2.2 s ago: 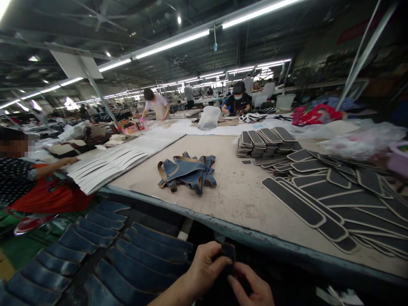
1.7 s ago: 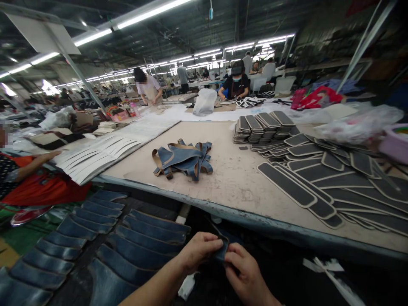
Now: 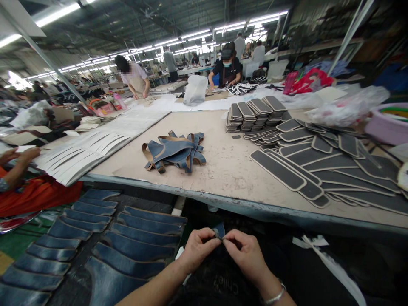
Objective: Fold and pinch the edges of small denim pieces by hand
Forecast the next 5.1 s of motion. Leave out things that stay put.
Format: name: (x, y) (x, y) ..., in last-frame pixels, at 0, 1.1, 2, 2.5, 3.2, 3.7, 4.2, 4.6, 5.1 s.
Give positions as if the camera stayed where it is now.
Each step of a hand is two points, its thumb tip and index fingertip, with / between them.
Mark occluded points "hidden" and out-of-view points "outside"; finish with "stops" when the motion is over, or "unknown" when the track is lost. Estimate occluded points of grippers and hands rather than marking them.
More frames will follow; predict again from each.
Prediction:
blue denim piece: (220, 232) (221, 233) (219, 234) (216, 233) (223, 233) (220, 239) (222, 237) (224, 240) (210, 248)
left hand: (221, 241)/(221, 246) (224, 243)/(224, 240) (220, 241)/(222, 242) (218, 239)/(218, 244) (222, 238)/(217, 248) (220, 236)/(212, 249) (222, 235)/(216, 248) (222, 241)/(222, 252) (205, 216)/(209, 221)
right hand: (226, 241)/(224, 247) (226, 236)/(227, 243) (224, 240)/(225, 248) (219, 244)/(221, 248) (226, 237)/(233, 251) (225, 236)/(223, 252) (229, 229)/(227, 249) (226, 237)/(225, 245) (237, 241)/(223, 251)

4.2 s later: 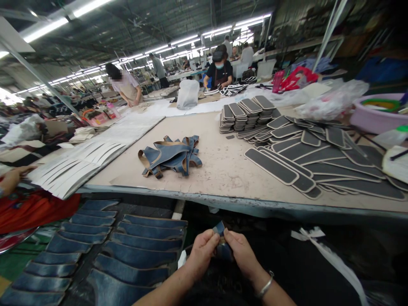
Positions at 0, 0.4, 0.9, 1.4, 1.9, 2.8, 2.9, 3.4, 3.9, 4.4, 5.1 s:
blue denim piece: (221, 236) (223, 239) (209, 247) (228, 230) (225, 237) (219, 236) (217, 237) (219, 236) (215, 228) (218, 233) (217, 237)
left hand: (220, 234)/(216, 247) (221, 240)/(222, 250) (202, 217)/(207, 221) (225, 258)/(237, 262) (221, 243)/(224, 253) (216, 239)/(217, 248) (217, 241)/(218, 249) (219, 244)/(217, 251) (216, 236)/(217, 241) (220, 245)/(222, 246) (215, 239)/(210, 246)
right hand: (227, 228)/(226, 247) (224, 235)/(224, 244) (234, 237)/(222, 249) (242, 219)/(232, 220) (232, 224)/(224, 227) (223, 237)/(223, 240) (224, 240)/(221, 243) (225, 244)/(225, 250) (220, 234)/(223, 227) (225, 236)/(226, 216) (225, 232)/(222, 228)

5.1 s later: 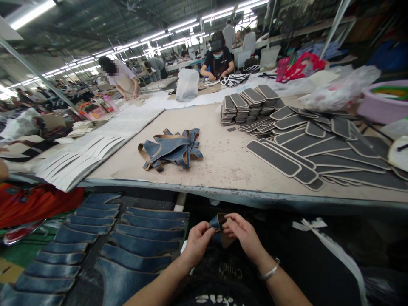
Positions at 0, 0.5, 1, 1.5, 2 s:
left hand: (216, 229)/(212, 236) (217, 230)/(214, 237) (221, 232)/(215, 239) (221, 231)/(220, 237) (221, 231)/(221, 239)
right hand: (226, 222)/(223, 219) (221, 233)/(225, 241) (222, 231)/(230, 243) (223, 229)/(230, 240) (227, 236)/(222, 242)

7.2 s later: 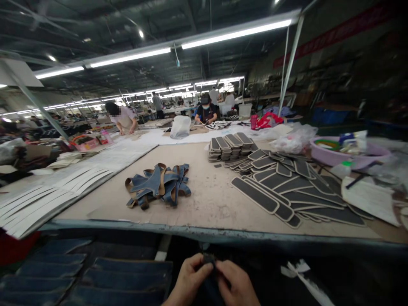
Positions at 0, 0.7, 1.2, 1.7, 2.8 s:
left hand: (212, 266)/(214, 270) (213, 272)/(216, 280) (213, 269)/(212, 280) (210, 273)/(211, 280) (211, 277)/(207, 281)

